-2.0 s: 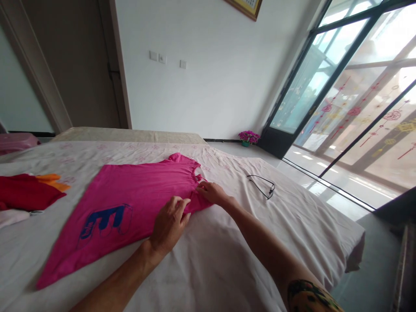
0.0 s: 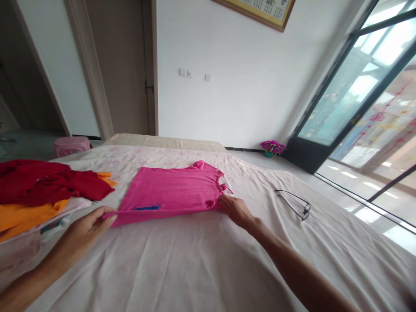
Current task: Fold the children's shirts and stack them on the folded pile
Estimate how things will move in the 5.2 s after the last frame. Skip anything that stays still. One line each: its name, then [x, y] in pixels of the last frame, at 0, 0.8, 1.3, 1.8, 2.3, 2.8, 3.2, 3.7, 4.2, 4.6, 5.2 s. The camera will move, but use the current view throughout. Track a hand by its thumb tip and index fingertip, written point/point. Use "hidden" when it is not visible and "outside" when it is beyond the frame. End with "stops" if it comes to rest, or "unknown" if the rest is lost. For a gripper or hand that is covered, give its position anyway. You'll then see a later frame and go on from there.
pink children's T-shirt: [172, 191] [176, 189] [174, 187] [175, 187] [177, 186] [169, 210] [170, 209] [169, 210] [169, 208] [172, 210] [167, 209]
left hand: [116, 217]/[117, 214] [129, 198]/[125, 187] [135, 197]/[137, 188] [142, 214]/[145, 197] [128, 210]/[138, 209] [101, 252]/[115, 243] [156, 228]/[161, 211] [155, 233]/[161, 213] [154, 232]/[160, 212] [154, 233]/[160, 212] [200, 210]/[198, 196]
right hand: [220, 202]/[220, 206] [225, 191]/[219, 189] [218, 185]/[216, 184] [197, 199]/[195, 186] [216, 201]/[208, 197] [223, 225]/[214, 226] [208, 208]/[201, 204] [210, 218]/[202, 209] [208, 196]/[211, 194] [222, 200]/[222, 199] [227, 222]/[224, 217]

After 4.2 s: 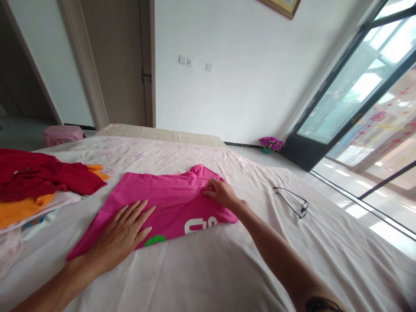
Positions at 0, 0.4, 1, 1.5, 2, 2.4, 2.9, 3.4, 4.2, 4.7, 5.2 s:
left hand: [149, 230]/[156, 209] [149, 231]/[156, 209] [198, 208]/[196, 193] [208, 205]/[207, 204] [201, 194]/[198, 187] [200, 198]/[206, 192] [209, 213]/[213, 206] [176, 212]/[176, 194] [97, 216]/[109, 204] [124, 231]/[131, 211] [124, 232]/[128, 209]
right hand: [206, 193]/[209, 191] [220, 197]/[221, 197] [225, 221]/[223, 216] [228, 220]/[227, 215] [227, 194]/[225, 188] [228, 196]/[226, 189] [211, 207]/[207, 194] [209, 208]/[209, 192] [192, 219]/[192, 199] [193, 207]/[192, 193] [206, 205]/[204, 192]

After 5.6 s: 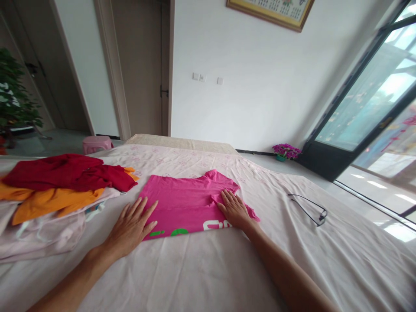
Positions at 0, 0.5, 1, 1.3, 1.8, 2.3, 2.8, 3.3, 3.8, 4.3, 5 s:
pink children's T-shirt: [187, 203] [185, 206] [181, 212] [182, 212] [183, 214] [182, 216] [184, 215] [183, 216] [184, 214] stops
left hand: [154, 222]/[157, 204] [152, 201]/[155, 199] [156, 176]/[154, 170] [157, 177]/[155, 177] [140, 202]/[143, 201] [136, 203]/[140, 202] [140, 203]/[144, 201] [146, 193]/[148, 191] [151, 195]/[153, 189] [184, 216]/[188, 203] [182, 216]/[187, 204]
right hand: [220, 205]/[221, 192] [225, 191]/[223, 190] [219, 175]/[218, 170] [220, 173]/[219, 173] [235, 203]/[226, 197] [242, 215]/[232, 214] [253, 207]/[244, 205] [245, 193]/[245, 190] [243, 187]/[241, 183] [242, 187]/[241, 182] [249, 216]/[237, 212]

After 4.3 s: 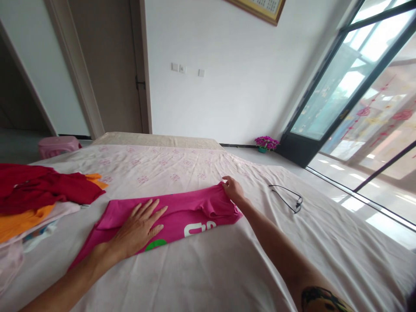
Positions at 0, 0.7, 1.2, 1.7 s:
left hand: [161, 224]/[167, 208] [159, 224]/[166, 209] [209, 225]/[210, 205] [214, 237]/[218, 219]
right hand: [225, 184]/[224, 178] [231, 215]/[219, 211] [234, 220]/[223, 219] [208, 199]/[207, 187]

